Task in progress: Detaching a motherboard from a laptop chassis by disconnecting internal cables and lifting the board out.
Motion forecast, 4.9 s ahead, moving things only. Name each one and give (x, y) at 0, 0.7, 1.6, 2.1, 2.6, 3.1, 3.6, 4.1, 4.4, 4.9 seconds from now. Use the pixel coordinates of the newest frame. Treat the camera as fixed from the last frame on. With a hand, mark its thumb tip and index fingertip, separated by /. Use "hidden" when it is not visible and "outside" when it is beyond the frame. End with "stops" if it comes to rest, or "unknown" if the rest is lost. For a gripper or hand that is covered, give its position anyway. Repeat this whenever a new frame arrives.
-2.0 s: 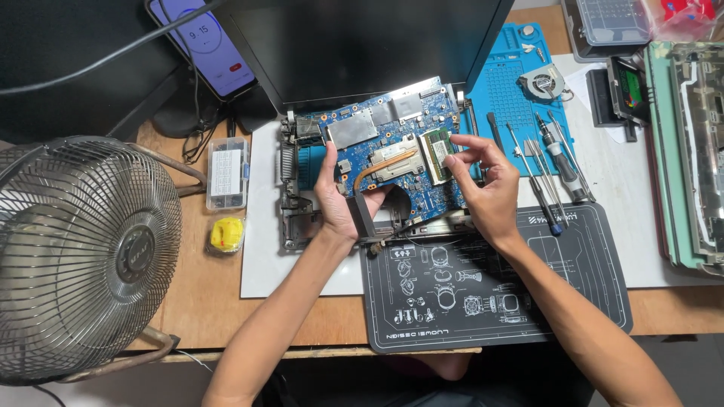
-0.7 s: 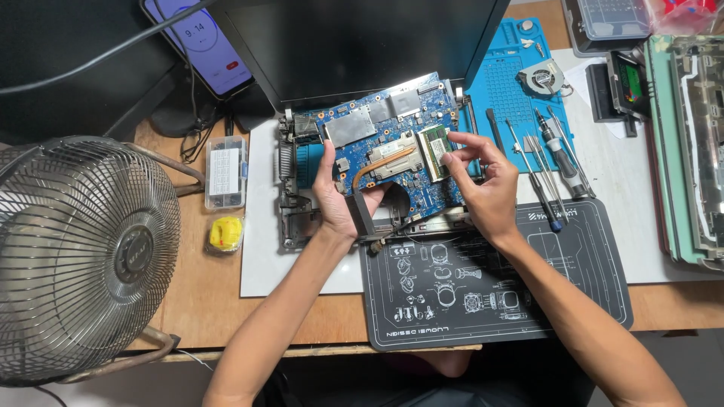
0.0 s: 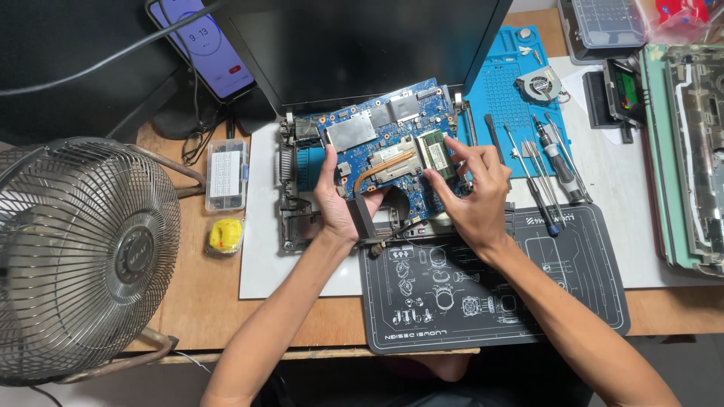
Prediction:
blue laptop motherboard: (393, 154) (389, 153) (388, 152) (386, 151) (387, 152) (384, 149) (368, 140) (377, 143) (392, 144) (399, 149)
green RAM module: (436, 156) (432, 153) (430, 152) (430, 150) (429, 152) (429, 150) (414, 134) (427, 136) (433, 143) (440, 148)
left hand: (328, 142)/(356, 136) (327, 142)/(352, 136) (326, 143)/(352, 136) (327, 142)/(356, 135) (325, 142)/(354, 136) (318, 138)/(349, 132) (293, 128)/(332, 125) (290, 134)/(354, 118) (310, 136)/(365, 110) (258, 94)/(256, 87)
right hand: (430, 170)/(447, 139) (428, 173)/(444, 140) (426, 171)/(441, 141) (426, 172)/(440, 140) (426, 172)/(439, 140) (425, 170)/(439, 137) (385, 227)/(401, 160) (443, 171)/(420, 154) (435, 178)/(435, 159) (444, 187)/(443, 163)

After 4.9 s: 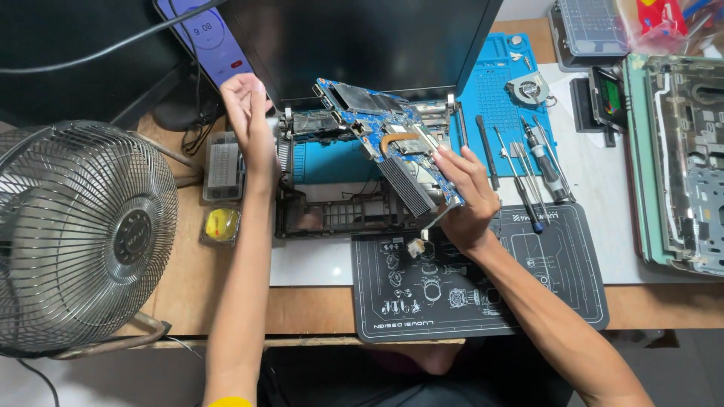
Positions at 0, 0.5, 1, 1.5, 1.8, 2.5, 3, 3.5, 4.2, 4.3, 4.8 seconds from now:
blue laptop motherboard: (390, 141) (387, 149) (372, 175) (368, 177) (369, 179) (377, 180) stops
green RAM module: (429, 140) (426, 144) (410, 160) (403, 166) (404, 167) (408, 173) stops
open laptop chassis with screen: (369, 95) (378, 95) (371, 116) (364, 119) stops
left hand: (257, 85)/(255, 79) (251, 44)/(261, 54) (247, 69)/(255, 64) (252, 82)/(265, 81) (258, 96)/(252, 78) (383, 154)/(356, 134) (392, 160)/(355, 134) (390, 159)/(347, 129) (389, 159)/(348, 130) (390, 160)/(347, 129) (387, 159)/(352, 133)
right hand: (433, 179)/(432, 156) (423, 189)/(434, 163) (429, 182)/(401, 176) (434, 202)/(394, 188) (428, 213)/(398, 191) (452, 209)/(428, 190) (440, 186)/(422, 167) (370, 54)/outside (359, 30)/outside (359, 58)/(366, 6) (403, 194)/(401, 158)

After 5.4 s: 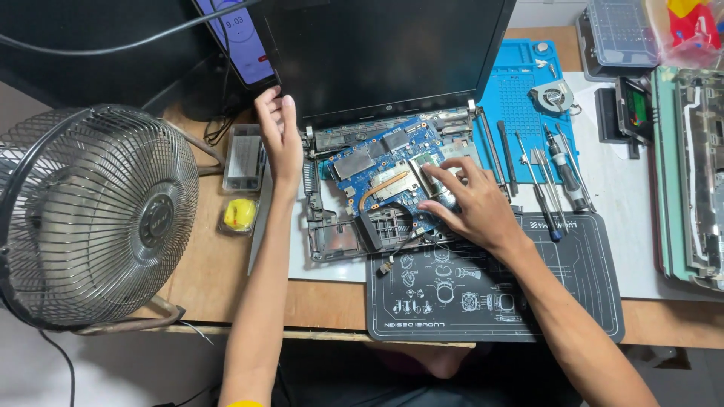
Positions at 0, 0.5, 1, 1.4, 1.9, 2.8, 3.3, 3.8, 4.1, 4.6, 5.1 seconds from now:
blue laptop motherboard: (394, 177) (392, 171) (392, 170) (391, 166) (392, 169) (408, 148) (405, 187) (415, 191) (410, 192) (424, 179) (412, 184)
green RAM module: (428, 172) (424, 161) (425, 162) (423, 152) (423, 150) hidden hidden hidden hidden hidden hidden
left hand: (285, 97)/(279, 89) (277, 105)/(280, 92) (277, 114)/(285, 97) (282, 113)/(284, 95) (292, 121)/(288, 102) stops
right hand: (422, 202)/(422, 167) (420, 238)/(421, 182) (458, 198)/(429, 178) (450, 177)/(421, 163) (443, 180)/(422, 165) (458, 190)/(463, 199) (464, 185)/(462, 191) (469, 199)/(461, 179) (463, 197)/(458, 172) (473, 168)/(476, 147) (459, 161)/(459, 142)

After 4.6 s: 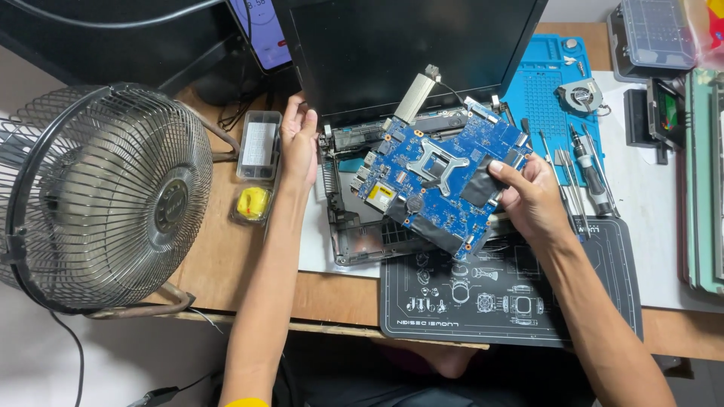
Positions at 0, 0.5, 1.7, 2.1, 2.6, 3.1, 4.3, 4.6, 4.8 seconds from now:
blue laptop motherboard: (443, 177) (431, 181) (426, 204) (433, 210) (428, 210) (432, 208) (427, 209) (414, 201) (417, 204)
thin black hinge cable: hidden hidden hidden (350, 148) (345, 117) (368, 134) (352, 120) (340, 117) (336, 116)
left hand: (314, 111)/(312, 93) (313, 110)/(313, 94) (325, 115)/(320, 111) (354, 152)/(349, 153) (342, 131)/(354, 134) (383, 151)/(388, 146) (348, 111)/(351, 113) (329, 107)/(333, 111) (326, 107)/(329, 111)
right hand: (496, 168)/(499, 147) (482, 160)/(482, 140) (450, 158)/(449, 142) (460, 157)/(453, 138) (457, 158)/(451, 139) (462, 153)/(454, 136) (456, 157)/(450, 141) (446, 158)/(449, 143) (443, 157)/(445, 140)

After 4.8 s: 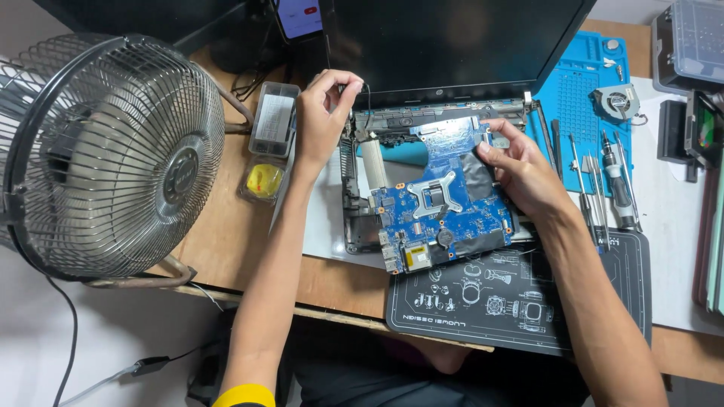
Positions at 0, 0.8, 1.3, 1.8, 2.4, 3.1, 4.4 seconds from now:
blue laptop motherboard: (441, 198) (412, 187) (413, 188) (413, 189) (415, 189) (415, 188) (407, 191)
thin black hinge cable: (368, 95) (369, 97) (355, 128) (357, 131) (355, 130) (355, 129) (368, 129)
left hand: (358, 83)/(361, 88) (359, 88)/(365, 89) (354, 121)/(350, 121) (350, 133)/(352, 127) (346, 136)/(350, 128) (352, 137)/(347, 129) (376, 110)/(364, 117)
right hand: (477, 150)/(479, 133) (446, 142)/(451, 132) (451, 146)/(449, 134) (457, 139)/(453, 131) (458, 140)/(457, 131) (460, 140)/(456, 133) (450, 140)/(457, 138)

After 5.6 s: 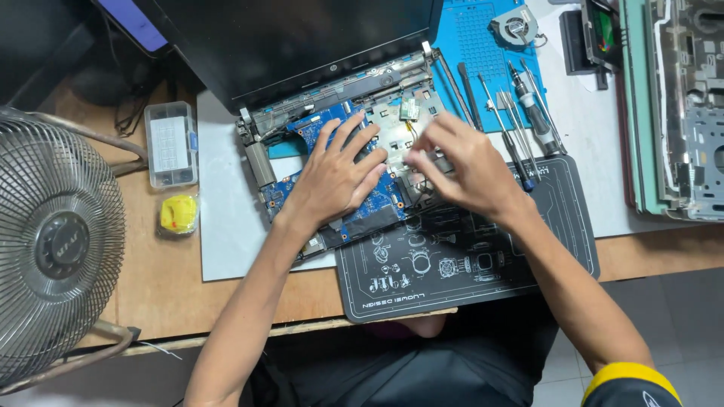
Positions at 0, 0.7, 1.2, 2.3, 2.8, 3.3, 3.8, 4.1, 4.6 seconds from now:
thin black hinge cable: hidden hidden hidden (278, 133) (243, 97) (266, 117) (258, 133) stops
left hand: (384, 170)/(386, 156) (387, 174)/(389, 159) (387, 177)/(386, 160) (279, 139)/(272, 136) (256, 123)/(247, 119) (259, 118)/(263, 116) (249, 141)/(254, 132) (244, 140)/(250, 137) (243, 138)/(253, 136)
right hand: (409, 159)/(413, 154) (462, 181)/(467, 181) (431, 204)/(439, 198) (356, 138)/(364, 123) stops

